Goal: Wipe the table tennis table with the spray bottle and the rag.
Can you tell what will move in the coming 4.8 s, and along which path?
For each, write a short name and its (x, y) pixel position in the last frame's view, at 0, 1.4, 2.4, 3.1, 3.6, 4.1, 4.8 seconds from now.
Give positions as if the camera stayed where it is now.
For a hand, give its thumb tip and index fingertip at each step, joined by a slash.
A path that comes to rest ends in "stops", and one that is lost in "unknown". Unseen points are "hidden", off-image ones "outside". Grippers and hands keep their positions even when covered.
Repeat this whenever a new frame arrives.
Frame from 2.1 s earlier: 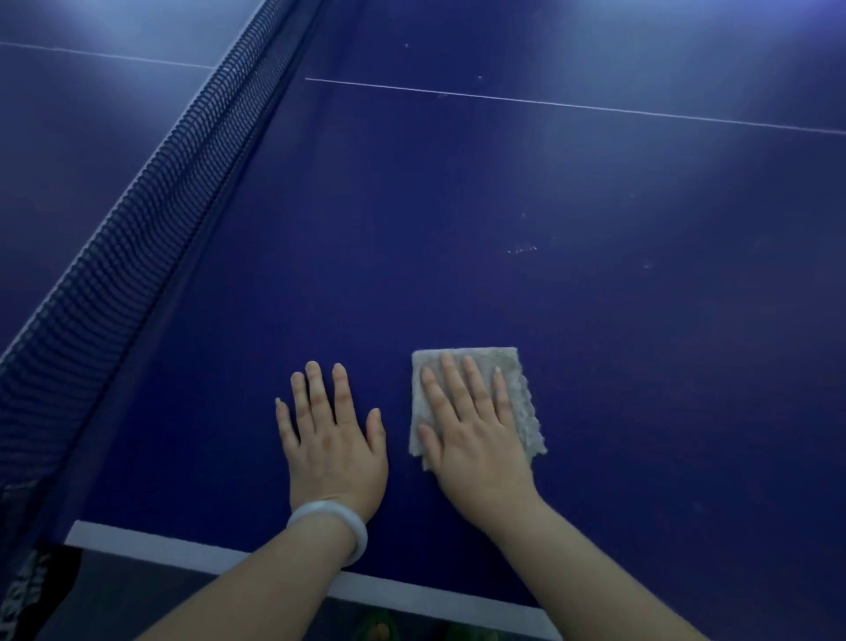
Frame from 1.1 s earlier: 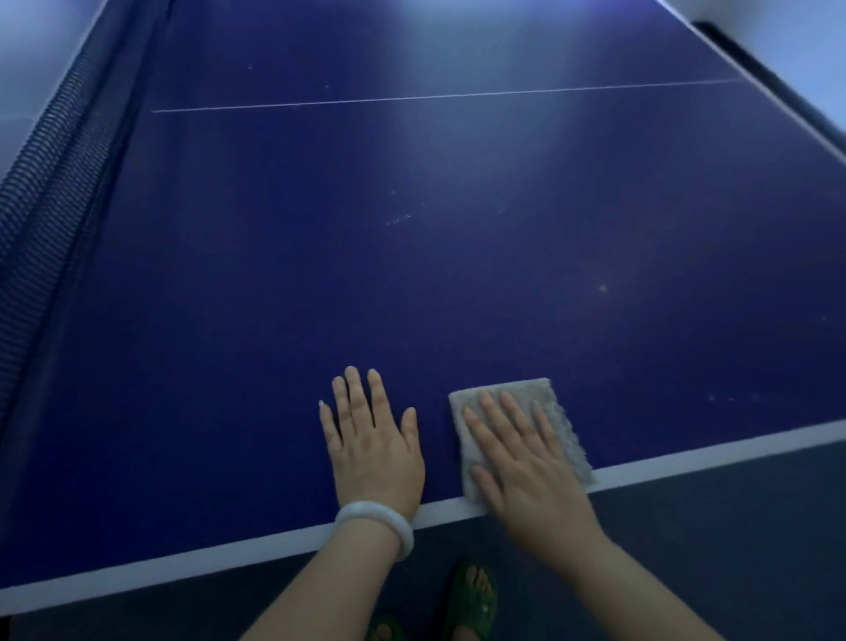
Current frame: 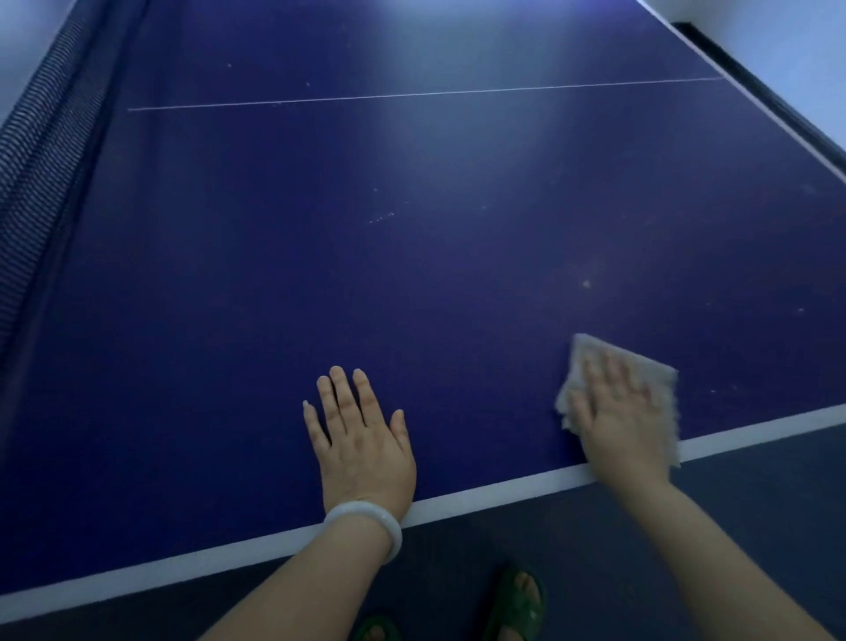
gray cleaning rag: (621, 399) (573, 291) (676, 276) (601, 336) (727, 360) (730, 355) (718, 375)
left hand: (393, 410)/(349, 371) (506, 328)/(454, 303) (503, 329)/(455, 303) (501, 333)/(454, 308) (504, 332)/(456, 308) (614, 328)/(576, 297) (627, 332)/(576, 304)
right hand: (586, 388)/(599, 352) (538, 297)/(537, 260) (645, 258)/(664, 235) (566, 342)/(571, 299) (685, 349)/(699, 312) (692, 348)/(698, 310) (686, 395)/(673, 349)

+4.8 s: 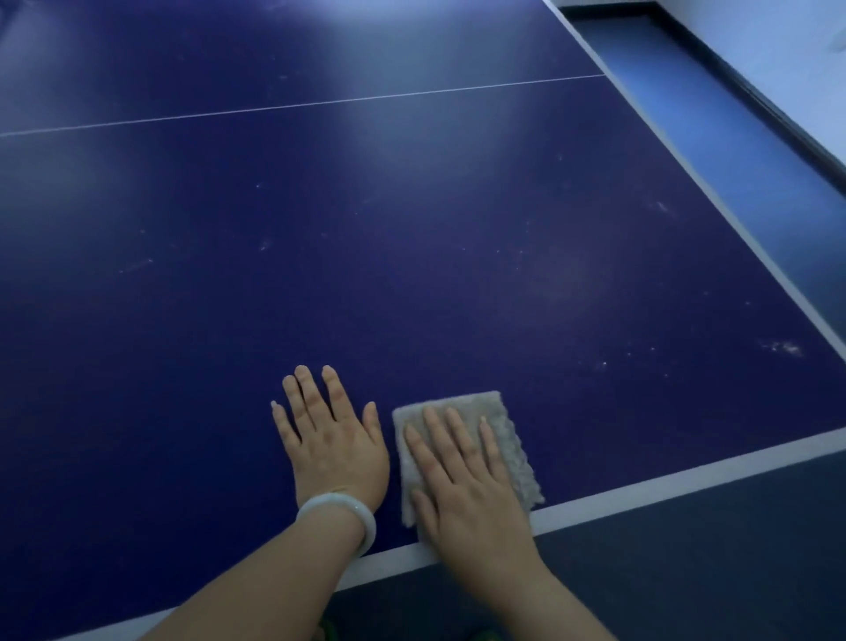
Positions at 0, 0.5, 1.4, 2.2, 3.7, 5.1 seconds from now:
gray cleaning rag: (463, 457) (484, 438) (666, 363) (404, 310) (601, 355) (717, 374)
left hand: (366, 404)/(319, 370) (366, 403)/(319, 368) (366, 401)/(318, 366) (366, 401)/(317, 365) (366, 401)/(320, 370) (533, 377)/(498, 341)
right hand: (418, 484)/(419, 424) (443, 459)/(445, 400) (628, 339)/(657, 309) (365, 317)/(370, 274) (562, 354)/(574, 315) (677, 358)/(703, 325)

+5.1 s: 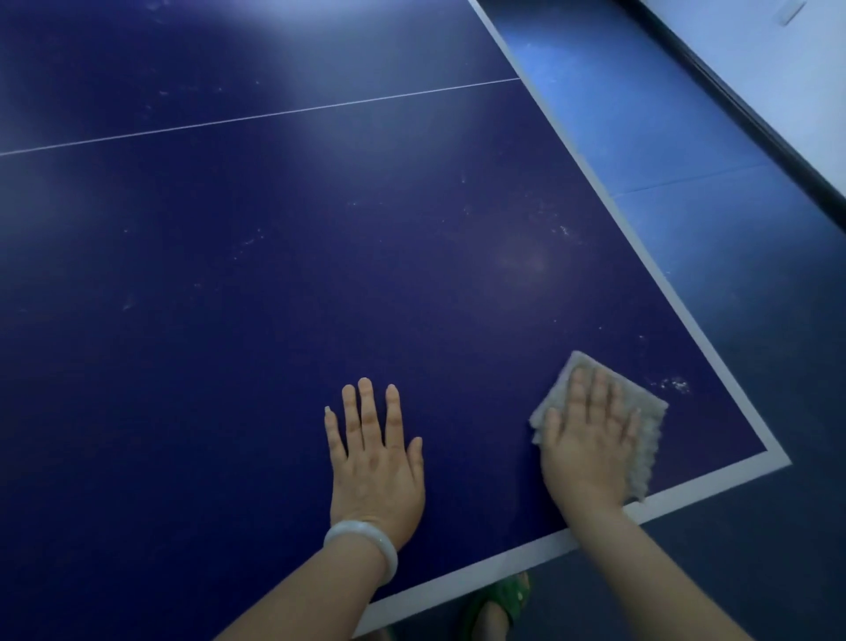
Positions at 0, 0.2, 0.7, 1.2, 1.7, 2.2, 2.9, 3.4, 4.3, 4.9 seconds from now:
gray cleaning rag: (599, 424) (501, 457) (630, 442) (687, 354) (691, 347) (714, 391) (625, 390) (574, 353) (598, 226) (558, 193)
left hand: (413, 439)/(384, 396) (412, 438)/(382, 393) (478, 375)/(437, 340) (486, 370)/(438, 341) (489, 369)/(438, 341) (488, 370)/(437, 342) (486, 369)/(435, 346) (485, 372)/(435, 353) (444, 288)/(387, 280) (439, 289)/(388, 286)
right hand: (561, 408)/(590, 369) (462, 482)/(461, 423) (589, 446)/(596, 394) (652, 359)/(650, 317) (661, 359)/(648, 319) (686, 402)/(665, 365) (588, 408)/(581, 364) (542, 371)/(543, 323) (577, 236)/(569, 204) (537, 197)/(533, 167)

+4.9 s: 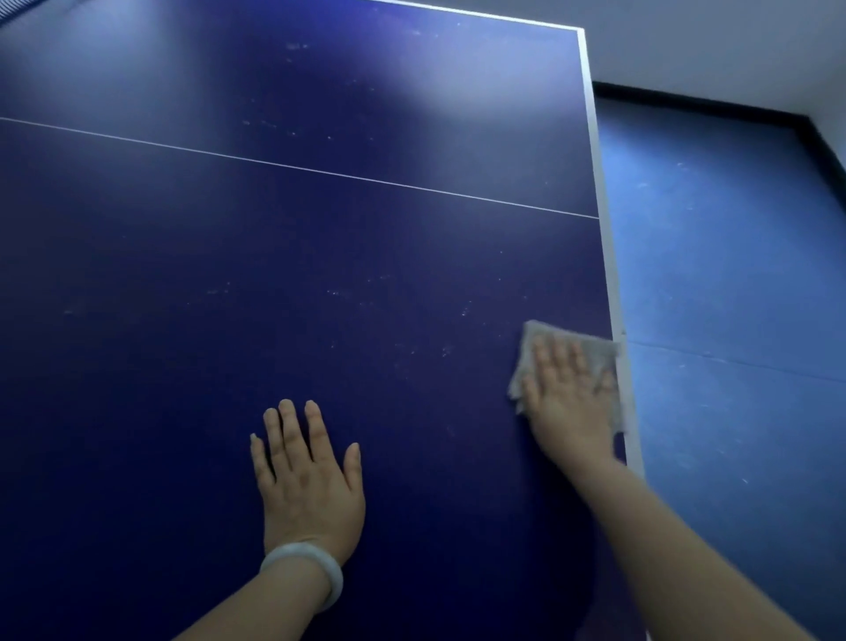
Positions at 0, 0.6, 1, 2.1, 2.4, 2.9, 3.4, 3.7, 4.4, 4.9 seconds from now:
gray cleaning rag: (568, 378) (591, 357) (545, 356) (510, 386) (537, 351) (531, 243) (571, 244) (577, 337) (532, 275) (488, 239)
left hand: (348, 442)/(303, 406) (350, 446)/(303, 405) (346, 450)/(302, 404) (348, 429)/(306, 393) (333, 369)/(281, 347) stops
right hand: (539, 371)/(552, 333) (559, 345)/(577, 312) (512, 355)/(517, 319) (475, 397)/(478, 349) (502, 352)/(511, 310) (495, 234)/(517, 212) (536, 247)/(550, 220) (543, 344)/(551, 303) (496, 263)/(518, 239) (451, 232)/(470, 209)

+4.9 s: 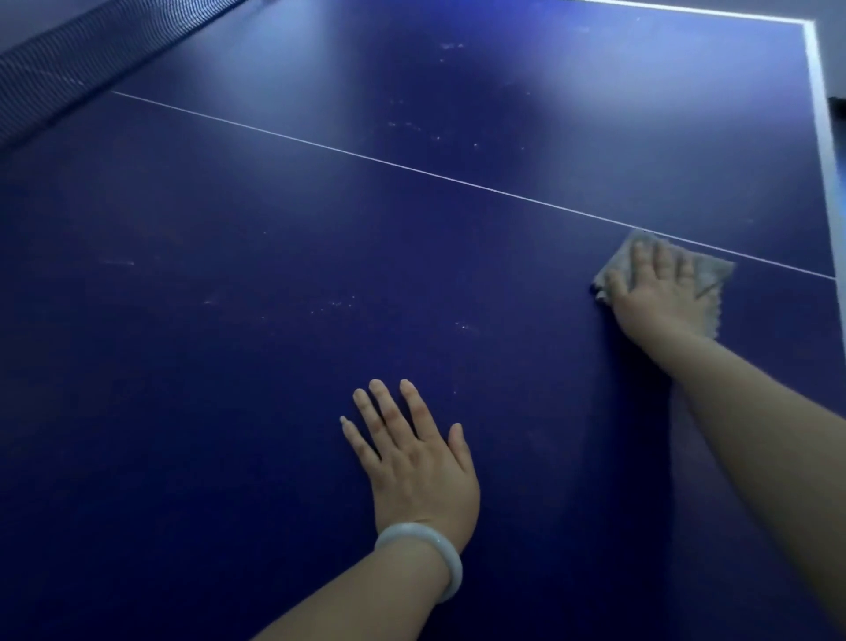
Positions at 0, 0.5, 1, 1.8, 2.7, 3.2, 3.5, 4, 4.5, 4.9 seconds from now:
gray cleaning rag: (664, 286) (506, 315) (516, 363) (617, 472) (591, 530) (520, 527) (411, 447) (408, 443) (289, 399) (288, 322)
left hand: (449, 424)/(397, 384) (452, 425)/(398, 383) (453, 426)/(400, 384) (406, 452)/(380, 391) (296, 479)/(288, 406) (289, 480)/(282, 409) (296, 474)/(276, 406) (154, 377)/(115, 342) (168, 357)/(123, 329) (153, 353)/(120, 328)
right hand: (614, 271)/(641, 244) (459, 324)/(467, 278) (466, 367)/(479, 319) (558, 454)/(597, 401) (536, 492)/(597, 446) (472, 484)/(533, 450) (367, 426)/(415, 382) (364, 426)/(415, 383) (244, 410)/(281, 353) (247, 331)/(270, 282)

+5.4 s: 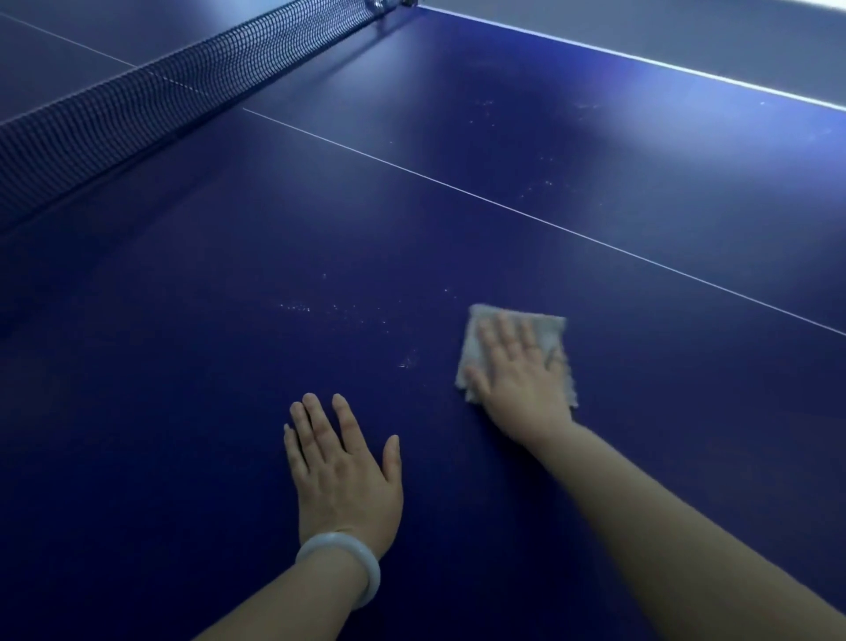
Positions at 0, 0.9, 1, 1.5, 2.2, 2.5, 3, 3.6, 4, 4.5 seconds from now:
gray cleaning rag: (516, 358) (545, 253) (540, 239) (545, 316) (496, 433) (473, 417) (420, 418) (354, 356) (428, 375) (324, 335)
left hand: (388, 437)/(328, 394) (388, 438)/(331, 410) (390, 438)/(333, 408) (392, 438)/(334, 406) (381, 434)/(321, 397) (320, 436)/(301, 381) (230, 386)/(210, 337) (228, 383)/(209, 339) (230, 384)/(212, 343) (202, 337)/(195, 305)
right hand: (476, 360)/(490, 316) (510, 257)/(523, 229) (504, 238)/(524, 216) (505, 318)/(515, 282) (450, 428)/(485, 382) (425, 411)/(462, 366) (377, 397)/(426, 362) (316, 346)/(353, 309) (389, 350)/(437, 326) (285, 324)/(326, 290)

